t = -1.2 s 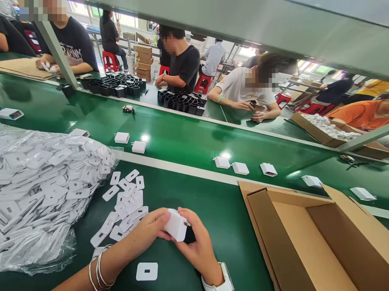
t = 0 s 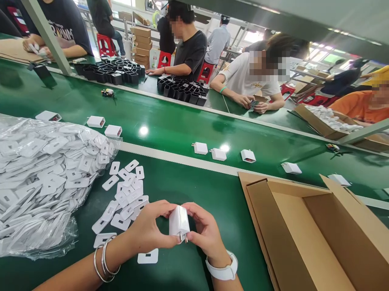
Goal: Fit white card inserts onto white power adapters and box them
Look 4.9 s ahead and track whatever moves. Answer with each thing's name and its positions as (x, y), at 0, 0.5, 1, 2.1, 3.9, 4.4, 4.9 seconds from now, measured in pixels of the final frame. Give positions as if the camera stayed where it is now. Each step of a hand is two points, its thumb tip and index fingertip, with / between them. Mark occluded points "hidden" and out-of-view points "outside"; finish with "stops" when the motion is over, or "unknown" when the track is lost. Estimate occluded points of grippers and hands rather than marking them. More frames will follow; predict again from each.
white power adapter: (179, 222) (179, 219) (175, 217) (191, 251) hidden hidden hidden
left hand: (179, 239)/(184, 218) (180, 235)/(180, 218) (174, 230)/(173, 206) (191, 277)/(193, 238) outside outside outside
right hand: (187, 237)/(180, 211) (182, 246)/(180, 202) (164, 236)/(178, 211) (183, 285)/(184, 244) outside/(249, 266) outside outside

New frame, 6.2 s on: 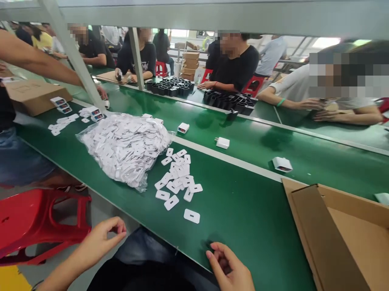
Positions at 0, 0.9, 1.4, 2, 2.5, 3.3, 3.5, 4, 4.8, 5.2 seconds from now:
white power adapter: (223, 143) (223, 142) (251, 190) (245, 206) (242, 222) (239, 238) (236, 243) (243, 258) (238, 281) outside
white slotted card insert: hidden (222, 204) (242, 206) (243, 216) (241, 231) (235, 232) hidden hidden hidden outside
left hand: (129, 231)/(122, 236) (227, 148)/(226, 143) (236, 201)/(243, 191) (236, 218)/(242, 203) (232, 229)/(241, 216) (241, 252)/(235, 239) (243, 252)/(237, 242) (227, 287)/(246, 250) (218, 273)/(244, 275) (254, 262)/(255, 255)

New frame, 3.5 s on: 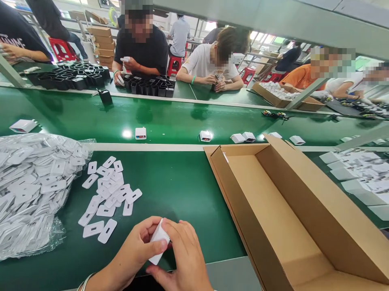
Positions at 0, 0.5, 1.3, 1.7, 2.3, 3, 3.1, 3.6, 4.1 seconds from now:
white power adapter: (158, 242) (167, 249) (171, 269) (262, 176) (230, 162) (232, 155) stops
white slotted card insert: hidden hidden hidden (261, 173) (230, 159) hidden hidden hidden hidden
white power adapter: (237, 138) (237, 138) (237, 138) (237, 138) (237, 138) (237, 138) (186, 128) (155, 124) (133, 192)
white slotted card insert: hidden hidden hidden hidden hidden hidden hidden (140, 190) (133, 194)
left hand: (168, 241)/(171, 226) (160, 287)/(176, 231) (160, 267)/(179, 253) (182, 237)/(186, 226) (242, 208)/(229, 185) (216, 231)/(223, 227) (180, 217)/(186, 212) (137, 196)/(142, 192) (136, 180)/(138, 191)
right hand: (150, 258)/(161, 224) (159, 261)/(164, 235) (184, 282)/(175, 249) (260, 179)/(260, 178) (231, 160)/(229, 164) (205, 127)/(205, 129) (189, 129)/(190, 128) (168, 139)/(171, 130) (152, 206)/(157, 182)

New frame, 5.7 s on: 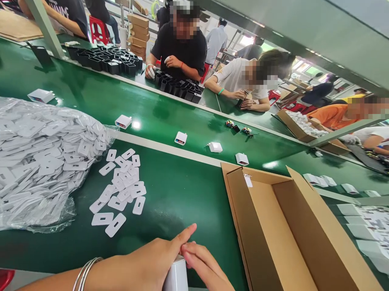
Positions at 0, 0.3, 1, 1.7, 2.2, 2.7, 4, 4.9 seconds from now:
white power adapter: (176, 276) (176, 282) outside (162, 194) (159, 208) (157, 215) (160, 221) (164, 218)
left hand: outside/(191, 223) outside/(190, 253) outside/(173, 275) (164, 204)/(168, 186) (158, 202)/(163, 183) (159, 209)/(165, 187) (149, 208)/(160, 190) (148, 205)/(165, 185)
right hand: (172, 283)/(174, 248) outside/(183, 269) unknown

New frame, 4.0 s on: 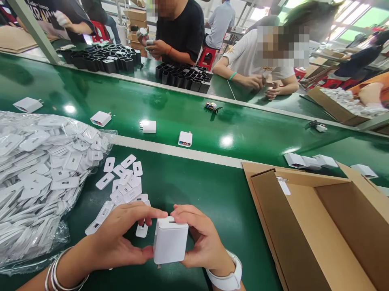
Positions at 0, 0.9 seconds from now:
left hand: (150, 239)/(162, 218) (149, 234)/(169, 208)
right hand: (172, 254)/(173, 221) (176, 240)/(174, 218)

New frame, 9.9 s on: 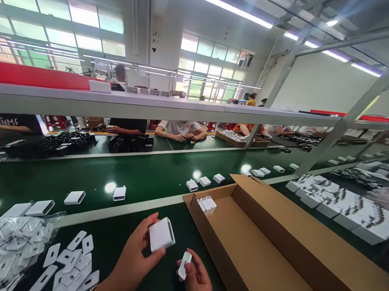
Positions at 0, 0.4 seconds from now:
white power adapter: (162, 234) outside
white slotted card insert: (184, 265) outside
left hand: (161, 246)/(159, 215) outside/(151, 289)
right hand: (186, 262)/(185, 252) outside/(158, 290)

